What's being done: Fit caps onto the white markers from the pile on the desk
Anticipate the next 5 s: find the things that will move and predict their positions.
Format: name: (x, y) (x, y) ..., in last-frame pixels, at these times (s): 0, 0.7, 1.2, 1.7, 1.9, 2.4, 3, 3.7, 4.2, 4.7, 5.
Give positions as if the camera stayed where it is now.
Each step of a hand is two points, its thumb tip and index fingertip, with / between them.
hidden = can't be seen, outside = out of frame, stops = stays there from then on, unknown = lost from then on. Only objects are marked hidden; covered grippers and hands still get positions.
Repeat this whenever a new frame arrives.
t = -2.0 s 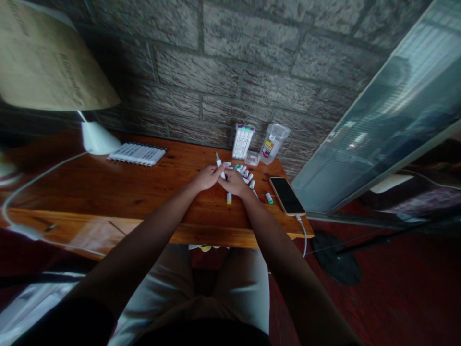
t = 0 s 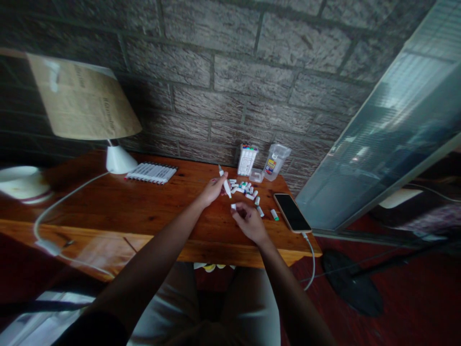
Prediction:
white marker: (225, 184) (232, 190) (234, 193) (234, 196) (238, 200) (240, 199) (243, 199) (242, 201) (240, 201) (240, 196) (243, 194)
white cap with yellow end: (234, 207) (235, 208) (237, 207) (239, 209) (245, 211) hidden hidden hidden hidden hidden hidden
left hand: (229, 170)/(229, 187) (239, 180)/(234, 194) (241, 188)/(232, 200) (238, 181)/(236, 192) (242, 186)/(239, 197) (246, 193)/(245, 202) (246, 193)/(240, 206) (245, 194)/(240, 207) (244, 191)/(244, 204) (242, 191)/(246, 198) (244, 193)/(244, 197)
right hand: (232, 211)/(231, 212) (234, 206)/(230, 205) (233, 207)/(232, 212) (234, 206)/(232, 212) (236, 204)/(231, 203) (240, 200)/(233, 205) (241, 201)/(237, 210) (239, 201)/(238, 214) (243, 199)/(238, 206) (242, 198)/(237, 205) (245, 198)/(238, 199)

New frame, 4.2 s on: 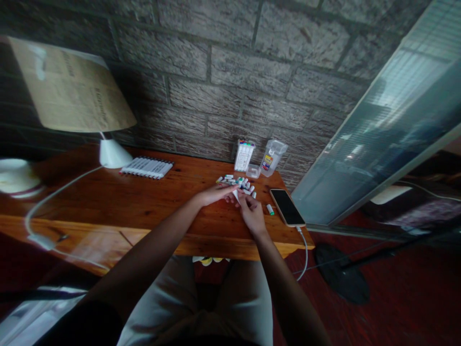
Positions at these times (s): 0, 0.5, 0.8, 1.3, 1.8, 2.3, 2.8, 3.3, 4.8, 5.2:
white marker: (236, 195) (236, 190) (239, 189) (238, 191) (239, 193) (233, 188) (231, 189) (240, 193) (250, 186) (243, 163)
white cap with yellow end: hidden hidden hidden hidden hidden (239, 202) (233, 202) hidden hidden (236, 176)
left hand: (240, 185)/(240, 198) (238, 185)/(242, 192) (240, 187)/(240, 191) (240, 188)/(240, 195) (240, 189)/(240, 193) (232, 174)/(231, 182) (233, 175)/(230, 184) (241, 191)/(238, 197) (242, 195)/(243, 200) (238, 182)/(240, 189)
right hand: (239, 193)/(234, 201) (238, 192)/(233, 200) (240, 193)/(234, 193) (238, 193)/(231, 201) (238, 193)/(231, 196) (231, 198)/(230, 201) (229, 201)/(230, 208) (238, 195)/(233, 199) (249, 187)/(242, 191) (242, 152)/(238, 164)

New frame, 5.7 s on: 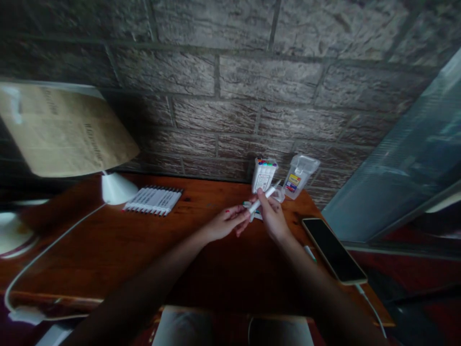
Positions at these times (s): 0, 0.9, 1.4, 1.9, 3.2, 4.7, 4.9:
white marker: (264, 197) (265, 209) (265, 212) (255, 215) (262, 204) (255, 207) (258, 207)
white cap with yellow end: (252, 209) (253, 220) (255, 222) (248, 223) (250, 210) (240, 217) (242, 218)
left hand: (252, 213)/(246, 221) (253, 225)/(251, 236) (258, 224)/(253, 237) (253, 225)/(249, 229) (248, 207)/(249, 222) (250, 217)/(251, 216) (251, 219)/(250, 219)

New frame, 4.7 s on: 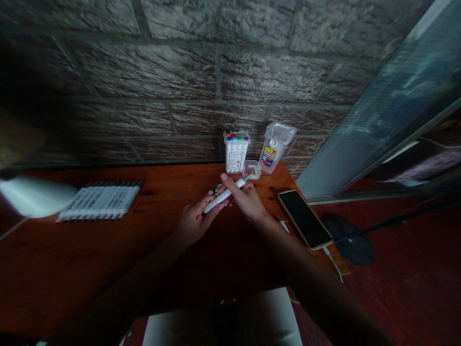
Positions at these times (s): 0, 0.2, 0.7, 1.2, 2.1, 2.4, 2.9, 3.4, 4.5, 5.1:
white marker: (226, 193) (229, 192) (219, 185) (227, 191) (221, 195) (223, 203) (219, 207) (211, 216) (231, 196) (182, 171)
white cap with yellow end: (210, 207) (212, 207) (205, 204) (210, 208) (207, 210) (211, 214) (209, 215) (200, 226) (223, 205) hidden
left hand: (221, 204)/(223, 201) (222, 206)/(223, 205) (214, 200)/(214, 204) (220, 207)/(221, 206) (219, 206)/(220, 201) (226, 210)/(224, 208) (213, 194)/(220, 205) (184, 188)/(216, 194) (226, 208)/(226, 203) (188, 180)/(184, 180)
right hand: (222, 175)/(219, 193) (220, 176)/(217, 192) (296, 229)/(304, 218) (259, 201)/(255, 190) (216, 173)/(217, 184) (234, 159)/(236, 185) (238, 162)/(242, 192) (226, 170)/(235, 198) (228, 166)/(237, 186) (234, 172)/(234, 173)

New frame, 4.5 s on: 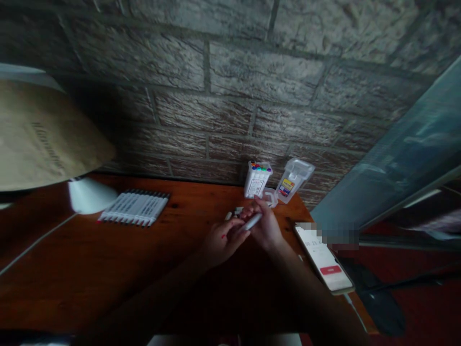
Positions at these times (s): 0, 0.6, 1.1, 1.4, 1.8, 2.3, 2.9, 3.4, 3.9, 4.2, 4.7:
white marker: (254, 220) (211, 190) (212, 194) (217, 198) (222, 203) (223, 202) (225, 203) (227, 208) (233, 211) stops
white cap with yellow end: (245, 228) hidden hidden hidden hidden hidden hidden (217, 220) stops
white cap with yellow end: (228, 216) (228, 216) (228, 216) (228, 216) (228, 216) (228, 216) (241, 207) (253, 198) (255, 195) (251, 197) (246, 202)
left hand: (247, 232)/(246, 226) (216, 199)/(209, 198) (214, 198)/(215, 203) (218, 201)/(219, 209) (225, 206)/(223, 208) (224, 205)/(224, 210) (225, 206)/(225, 211) (230, 210)/(229, 215) (235, 217)/(233, 216) stops
right hand: (254, 193)/(259, 211) (255, 197)/(254, 198) (231, 225)/(229, 218) (236, 223)/(231, 220) (234, 225)/(229, 219) (237, 216)/(235, 211) (230, 224)/(225, 222) (251, 195)/(254, 196) (252, 195)/(254, 192) (248, 197)/(249, 196) (244, 200)/(243, 201)

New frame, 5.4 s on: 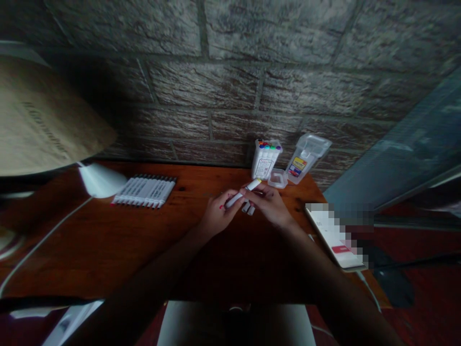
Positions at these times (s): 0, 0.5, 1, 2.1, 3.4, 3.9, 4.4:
white marker: (242, 193) (250, 190) (258, 195) (261, 196) (264, 196) (258, 186) (301, 162)
white cap with yellow end: (230, 203) (240, 206) (243, 210) (250, 213) hidden (248, 198) (274, 173)
white cap with yellow end: (255, 184) (263, 170) (273, 181) (269, 184) (271, 187) (269, 175) (328, 154)
left hand: (243, 199)/(242, 199) (249, 206)/(249, 209) (252, 213)/(249, 216) (255, 217)/(246, 223) (253, 218)/(243, 228) (244, 201)/(241, 214) (229, 188)/(235, 200)
right hand: (241, 192)/(243, 190) (253, 178)/(254, 173) (289, 167)/(257, 180) (279, 167)/(264, 192) (277, 170)/(265, 190) (252, 177)/(248, 188) (301, 156)/(297, 157)

